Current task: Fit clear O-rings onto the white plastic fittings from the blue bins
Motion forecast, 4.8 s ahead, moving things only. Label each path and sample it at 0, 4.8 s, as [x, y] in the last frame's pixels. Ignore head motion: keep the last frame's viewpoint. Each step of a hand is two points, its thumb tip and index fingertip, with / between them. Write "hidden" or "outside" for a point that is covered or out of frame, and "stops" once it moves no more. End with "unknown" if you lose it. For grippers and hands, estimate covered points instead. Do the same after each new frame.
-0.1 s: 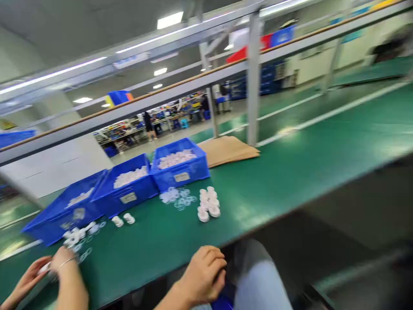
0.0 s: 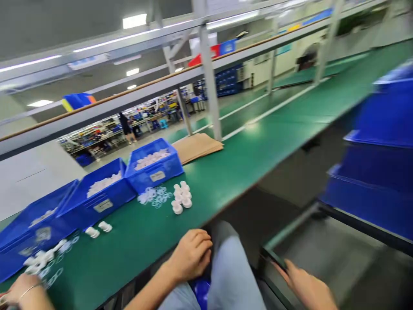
left hand: [208, 252]/[216, 246] outside

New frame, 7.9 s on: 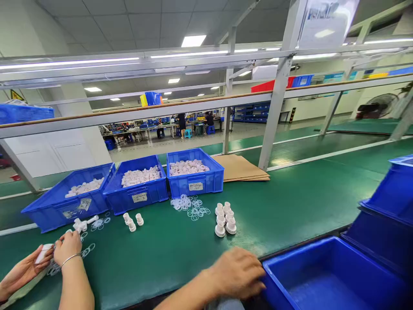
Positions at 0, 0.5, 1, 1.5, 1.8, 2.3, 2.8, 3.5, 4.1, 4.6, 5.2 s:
white flanged fitting: [231, 227] [232, 226] [349, 255] [334, 271] [332, 269] [329, 264] stops
white flanged fitting: [230, 217] [230, 217] [375, 271] hidden hidden hidden hidden [323, 267] stops
white flanged fitting: [227, 208] [227, 208] [227, 208] [227, 208] [227, 208] [228, 209] [269, 211] [317, 272] stops
white flanged fitting: [219, 209] [219, 209] [219, 209] [219, 209] [219, 209] [220, 208] [259, 203] [312, 276] [307, 277] stops
white flanged fitting: [221, 220] [221, 220] [221, 220] [221, 220] [221, 220] [221, 220] [221, 220] [221, 220] [221, 220] [221, 216] [319, 244]
white flanged fitting: [220, 229] [220, 229] [220, 229] [220, 229] [220, 229] [220, 229] [220, 229] [220, 229] [220, 229] [222, 228] [302, 233]
left hand: [263, 288]/[264, 273] [201, 216]/[204, 218] [203, 218]/[203, 219] [201, 218]/[201, 219] [202, 219]/[204, 220] [204, 219]/[207, 225] [204, 220]/[206, 223] [204, 218]/[204, 223] [204, 218]/[206, 225] stops

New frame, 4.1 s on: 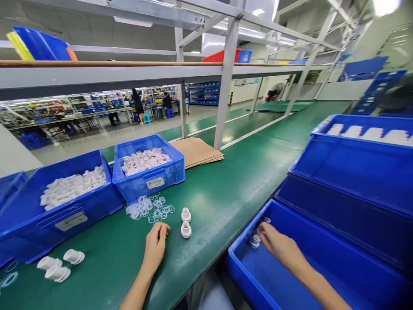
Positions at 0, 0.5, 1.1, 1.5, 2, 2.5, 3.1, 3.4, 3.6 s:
white flanged fitting: [186, 215] [184, 213] [268, 219] [252, 247] stops
white flanged fitting: [186, 230] [186, 228] [255, 211] [259, 258] [246, 252] stops
right hand: [258, 232]/[256, 232] [192, 229]/[187, 225] [260, 217]/[257, 216] [258, 250]/[255, 254] [251, 262]/[245, 255] [274, 243]/[266, 240] [268, 255]/[259, 252] [273, 270]/[266, 267] [264, 251]/[261, 251]

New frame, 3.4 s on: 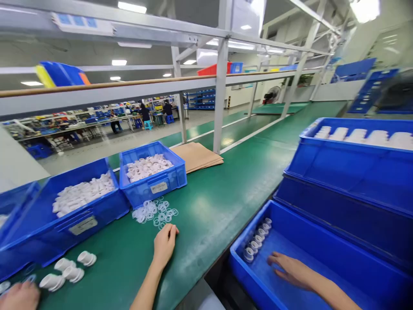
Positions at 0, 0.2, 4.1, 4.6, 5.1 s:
white flanged fitting: hidden hidden [77, 264] [81, 264] [86, 263]
handful of white plastic collars: hidden hidden hidden [93, 295] [87, 306]
right hand: [277, 270]/[270, 268] [266, 251]/[263, 251] [87, 259]/[91, 251] unknown

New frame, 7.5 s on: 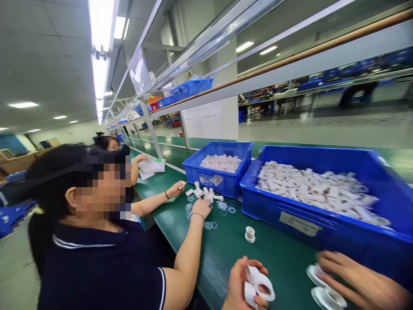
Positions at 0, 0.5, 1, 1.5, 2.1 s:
white flanged fitting: [301, 260] [351, 291] stops
white flanged fitting: [250, 234] [250, 234] [250, 234] [250, 233] [347, 294]
handful of white plastic collars: [258, 287] [257, 286] [259, 288] [248, 284] [246, 282]
left hand: [245, 256]/[256, 265] [246, 256]/[258, 266] [249, 259]/[259, 268] [242, 257]/[252, 263] [241, 258]/[249, 260]

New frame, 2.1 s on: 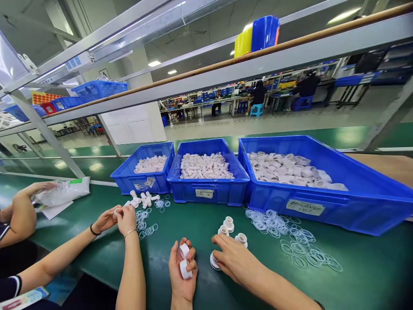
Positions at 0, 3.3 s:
handful of white plastic collars: [185, 261] [198, 282]
left hand: [179, 243]/[184, 241] [193, 262]/[199, 258]
right hand: [219, 258]/[219, 261] outside

